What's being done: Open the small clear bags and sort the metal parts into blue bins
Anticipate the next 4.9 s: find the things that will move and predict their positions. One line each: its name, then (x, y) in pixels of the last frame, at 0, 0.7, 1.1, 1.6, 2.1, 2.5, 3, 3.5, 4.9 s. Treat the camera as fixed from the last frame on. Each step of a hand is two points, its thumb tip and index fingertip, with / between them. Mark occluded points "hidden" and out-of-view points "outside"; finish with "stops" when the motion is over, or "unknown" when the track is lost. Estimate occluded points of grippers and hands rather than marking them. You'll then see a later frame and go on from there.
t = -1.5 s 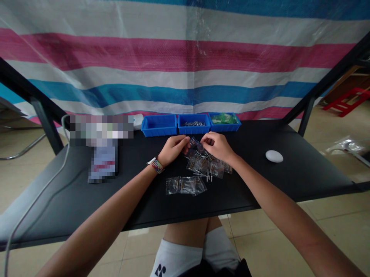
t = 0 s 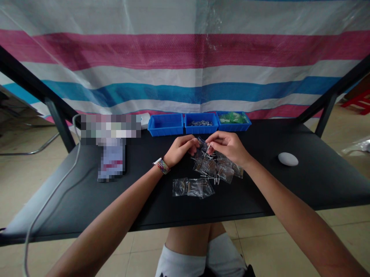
thin silver screw: (207, 150) (202, 142) (203, 143) (209, 121) hidden hidden hidden hidden hidden
thin silver screw: hidden hidden hidden hidden hidden (204, 154) (203, 148) (200, 147) (201, 142)
left hand: (198, 140)/(198, 148) (202, 146)/(198, 148) (199, 139)/(199, 149) (197, 136)/(198, 149) (197, 136)/(197, 149) (198, 137)/(198, 150) (203, 149)/(201, 143) (203, 151)/(200, 149) (200, 142)/(197, 146)
right hand: (208, 144)/(207, 144) (206, 141)/(209, 142) (205, 145)/(208, 145) (214, 123)/(213, 123) (211, 155)/(211, 156) (210, 155)/(210, 156) (206, 149)/(210, 150) (201, 148)/(204, 149) (207, 144)/(206, 145)

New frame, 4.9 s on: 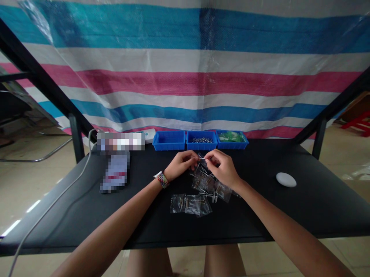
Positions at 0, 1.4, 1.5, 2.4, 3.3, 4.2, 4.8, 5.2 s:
thin silver screw: hidden hidden hidden (198, 165) (199, 155) (200, 153) (200, 154) (208, 142)
left hand: (200, 158)/(198, 162) (199, 157)/(199, 163) (199, 157)/(199, 163) (193, 150)/(193, 160) (198, 155)/(195, 160) (196, 155)/(193, 160) stops
right hand: (207, 160)/(206, 162) (206, 158)/(208, 159) (206, 159)/(208, 159) (204, 164)/(197, 164) (202, 156)/(202, 157) (204, 154)/(206, 154) (204, 156)/(208, 156) (211, 147)/(213, 145)

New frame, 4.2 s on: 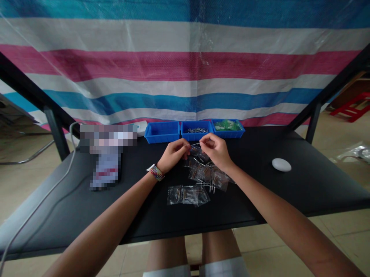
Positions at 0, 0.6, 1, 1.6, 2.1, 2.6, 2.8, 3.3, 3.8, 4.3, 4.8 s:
thin silver screw: (195, 144) (195, 145) (203, 132) hidden hidden hidden hidden hidden hidden hidden hidden
thin silver screw: hidden hidden hidden hidden (197, 159) (196, 151) (195, 149) (195, 147) stops
left hand: (191, 146)/(188, 151) (189, 143)/(188, 150) (189, 146)/(188, 151) (190, 148)/(189, 152) (190, 148)/(189, 153) (196, 152)/(194, 150) (196, 152)/(193, 153) (193, 149)/(190, 147) (193, 149)/(190, 149) (192, 144)/(188, 152) (191, 145)/(188, 151)
right hand: (199, 144)/(201, 144) (199, 146)/(203, 146) (206, 136)/(208, 134) (208, 139)/(206, 139) (202, 160)/(199, 160) (199, 156)/(197, 151) (196, 152)/(196, 149) (198, 148)/(200, 148) (199, 145)/(203, 144) (197, 146)/(200, 145) (197, 145)/(200, 145)

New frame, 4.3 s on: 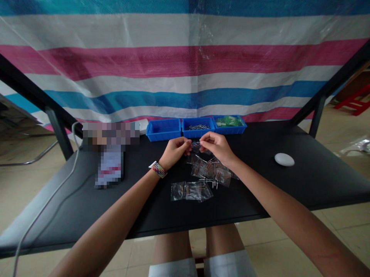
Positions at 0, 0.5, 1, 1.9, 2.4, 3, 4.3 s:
thin silver screw: (195, 142) (195, 143) (196, 142) (201, 127) hidden hidden hidden
thin silver screw: hidden hidden hidden hidden hidden (196, 160) (197, 150)
right hand: (199, 142)/(202, 142) (199, 141)/(201, 142) (199, 142)/(202, 142) (209, 138)/(202, 127) (198, 160)/(202, 162) (200, 162)/(199, 162) (202, 152)/(202, 153)

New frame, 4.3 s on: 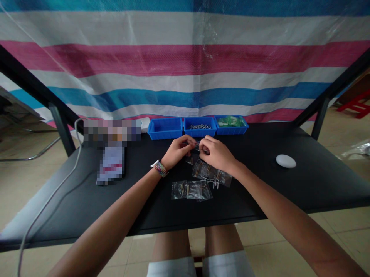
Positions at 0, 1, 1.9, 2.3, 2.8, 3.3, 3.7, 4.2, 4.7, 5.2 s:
thin silver screw: (198, 149) (198, 143) (197, 142) (208, 127) hidden hidden hidden hidden hidden hidden
thin silver screw: hidden hidden hidden hidden hidden hidden (197, 153) (197, 147) (199, 143) (197, 141)
left hand: (197, 145)/(195, 145) (197, 140)/(192, 150) (195, 141)/(193, 150) (193, 138)/(193, 148) (192, 138)/(192, 149) (192, 138)/(192, 148) (192, 138)/(192, 148) (197, 145)/(193, 146) (198, 147)/(195, 144) (196, 141)/(193, 147)
right hand: (203, 152)/(203, 153) (202, 143)/(205, 143) (201, 143)/(203, 143) (212, 130)/(213, 131) (215, 133)/(208, 134) (201, 156)/(197, 157) (202, 154)/(196, 154) (201, 151)/(195, 149) (200, 144)/(201, 142) (200, 142)/(201, 141)

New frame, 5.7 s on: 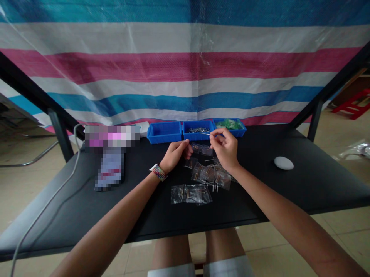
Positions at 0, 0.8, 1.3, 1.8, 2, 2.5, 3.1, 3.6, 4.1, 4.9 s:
thin silver screw: hidden hidden hidden hidden hidden (199, 150) (197, 150) (198, 147) (197, 147) (204, 131)
left hand: (191, 139)/(192, 153) (192, 141)/(192, 154) (192, 141)/(192, 154) (192, 141)/(192, 154) (192, 141)/(192, 154) (193, 148)/(198, 151) (197, 152)/(196, 154) (198, 150)/(196, 153) (196, 146)/(195, 153) (193, 143)/(192, 155)
right hand: (210, 136)/(211, 137) (212, 131)/(210, 132) (209, 161)/(205, 164) (211, 161)/(203, 162) (209, 159)/(203, 160) (201, 151)/(200, 150) (199, 149)/(198, 148) (199, 147)/(200, 146) (198, 149)/(202, 148) (209, 129)/(210, 132)

